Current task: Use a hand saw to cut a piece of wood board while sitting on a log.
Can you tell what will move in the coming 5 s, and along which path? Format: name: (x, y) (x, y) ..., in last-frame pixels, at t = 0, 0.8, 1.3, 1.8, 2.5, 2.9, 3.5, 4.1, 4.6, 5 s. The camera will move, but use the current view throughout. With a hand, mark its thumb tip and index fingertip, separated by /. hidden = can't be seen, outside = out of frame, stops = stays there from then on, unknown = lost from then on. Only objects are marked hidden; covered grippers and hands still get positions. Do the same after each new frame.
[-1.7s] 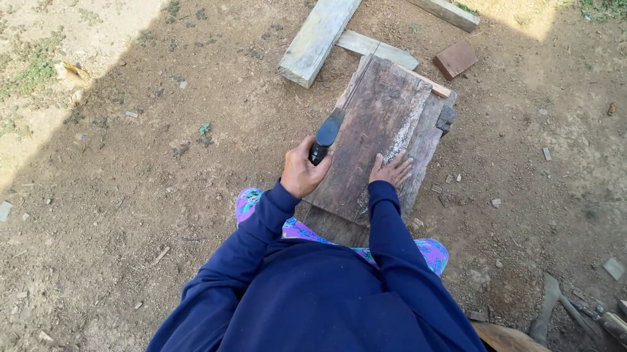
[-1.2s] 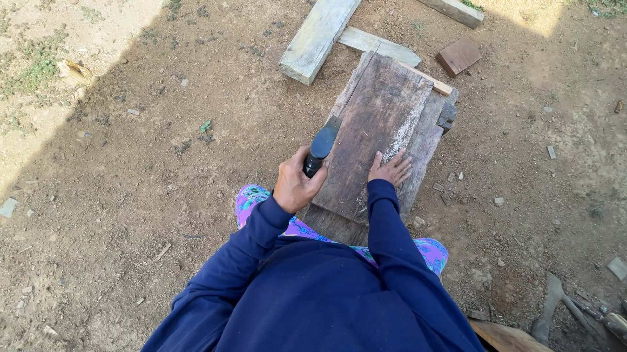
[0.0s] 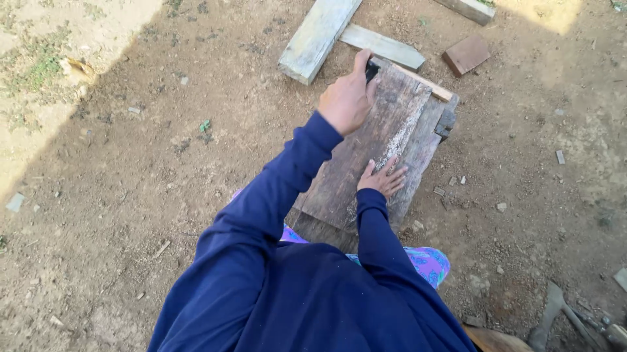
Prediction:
hand saw with black handle: (371, 70) (373, 63) (381, 48) (370, 59) (380, 70) (375, 68) (374, 64) (379, 59) (374, 57) (358, 63)
left hand: (377, 78)/(367, 48) (379, 71)/(368, 46) (384, 60)/(373, 31) (376, 66)/(366, 44) (384, 79)/(373, 54) (381, 76)/(371, 51) (380, 72)/(370, 48) (385, 69)/(378, 42) (379, 65)/(370, 43) (364, 75)/(356, 54)
right hand: (372, 160)/(398, 155) (375, 163)/(401, 157) (373, 160)/(399, 154) (373, 159)/(399, 154) (373, 174)/(399, 169) (374, 162)/(402, 157) (372, 160)/(398, 154) (373, 156)/(400, 150) (374, 147)/(402, 141) (375, 149)/(404, 144)

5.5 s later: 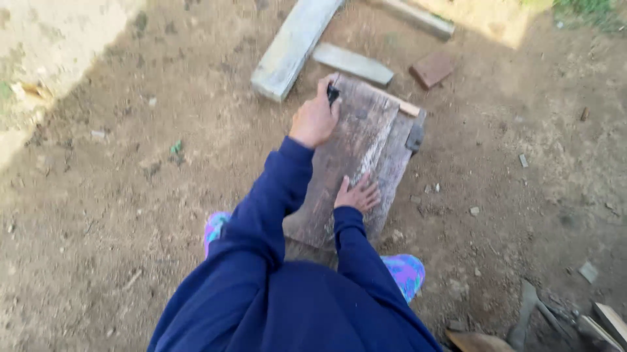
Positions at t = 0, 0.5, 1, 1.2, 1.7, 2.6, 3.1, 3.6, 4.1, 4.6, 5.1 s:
hand saw with black handle: (332, 93) (343, 91) (349, 78) (332, 85) (336, 78) (344, 98) (334, 82) (335, 75) (330, 105) (338, 91) (334, 80)
left hand: (339, 97)/(328, 75) (350, 96)/(336, 66) (353, 99)/(338, 73) (339, 100)/(327, 75) (346, 81)/(334, 57) (351, 96)/(339, 77) (341, 92)/(330, 73) (340, 83)/(330, 63) (337, 113)/(325, 89) (343, 102)/(335, 70) (336, 87)/(329, 62)
right hand: (351, 159)/(379, 152) (350, 170)/(375, 163) stops

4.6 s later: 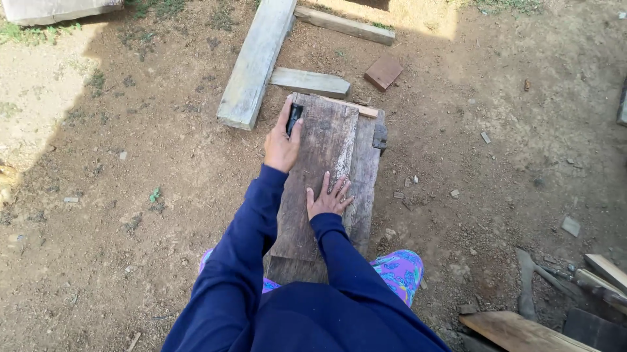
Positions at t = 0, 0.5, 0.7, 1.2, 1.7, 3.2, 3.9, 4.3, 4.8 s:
hand saw with black handle: (295, 115) (292, 108) (309, 75) (308, 87) (298, 85) (296, 115) (299, 105) (292, 112) (302, 107)
left hand: (301, 124)/(288, 98) (295, 114)/(284, 93) (308, 98)/(295, 70) (312, 85)/(297, 62) (304, 100)/(291, 78) (301, 122)/(286, 97) (302, 113)/(289, 91) (297, 122)/(284, 98) (305, 119)/(293, 94)

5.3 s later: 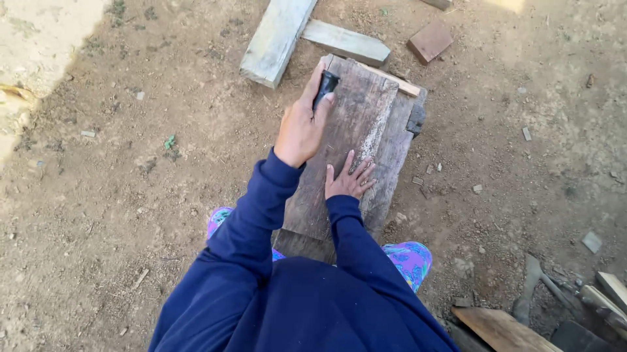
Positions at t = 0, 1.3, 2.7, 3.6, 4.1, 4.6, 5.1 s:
hand saw with black handle: (326, 86) (326, 82) (339, 81) (324, 85) (330, 78) (340, 77) (332, 84)
left hand: (328, 96)/(317, 60) (327, 92)/(318, 65) (341, 84)/(328, 56) (329, 93)/(319, 66) (332, 88)/(322, 62) (343, 79)/(333, 50) (335, 93)/(321, 58)

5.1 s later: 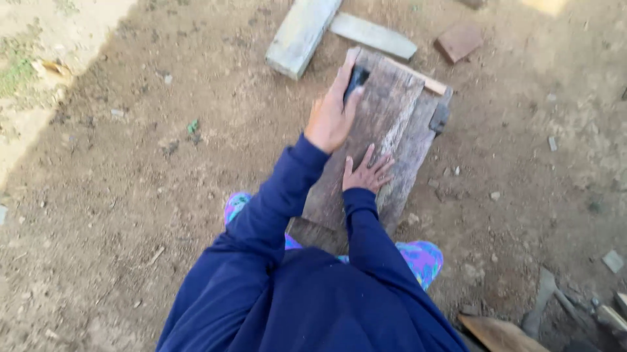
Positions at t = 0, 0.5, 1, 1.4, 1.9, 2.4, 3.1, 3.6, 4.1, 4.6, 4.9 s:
hand saw with black handle: (358, 80) (368, 65) (359, 75) (352, 80) (358, 64) (340, 108) (332, 103) (330, 113) (343, 86) (342, 69) (342, 69)
weathered brown wood board: (362, 139) (362, 139) (362, 139) (362, 139) (362, 139) (362, 139) (362, 139) (351, 143) (352, 151) (341, 154) (344, 152)
left hand: (360, 89)/(348, 53) (370, 79)/(358, 48) (363, 78)/(353, 51) (355, 82)/(346, 57) (359, 78)/(351, 50) (342, 127)/(332, 105) (337, 126)/(331, 107) (332, 133)/(326, 116) (350, 105)/(341, 94) (294, 103)/(293, 103) (293, 137)/(285, 149)
right hand: (349, 156)/(375, 142) (350, 157)/(376, 145) (348, 156)/(375, 143) (348, 156)/(373, 142) (348, 154)/(374, 141) (349, 158)/(375, 144) (349, 156)/(376, 142) (371, 177)/(389, 170) (367, 182)/(377, 175) (353, 194)/(370, 183) (354, 192)/(368, 181)

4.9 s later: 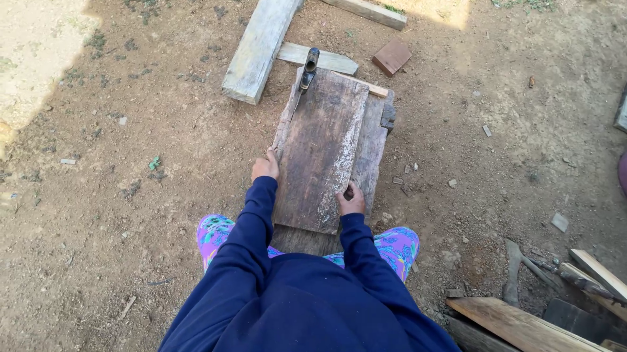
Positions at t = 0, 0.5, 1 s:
hand saw with black handle: (310, 69) (305, 67) (363, 35)
weathered brown wood board: (321, 150) (319, 146) (381, 80)
left hand: (271, 149)/(264, 163) (276, 147)/(268, 166) (321, 119)/(302, 120)
right hand: (336, 192)/(347, 180) (349, 172)/(351, 172) (402, 133)/(402, 131)

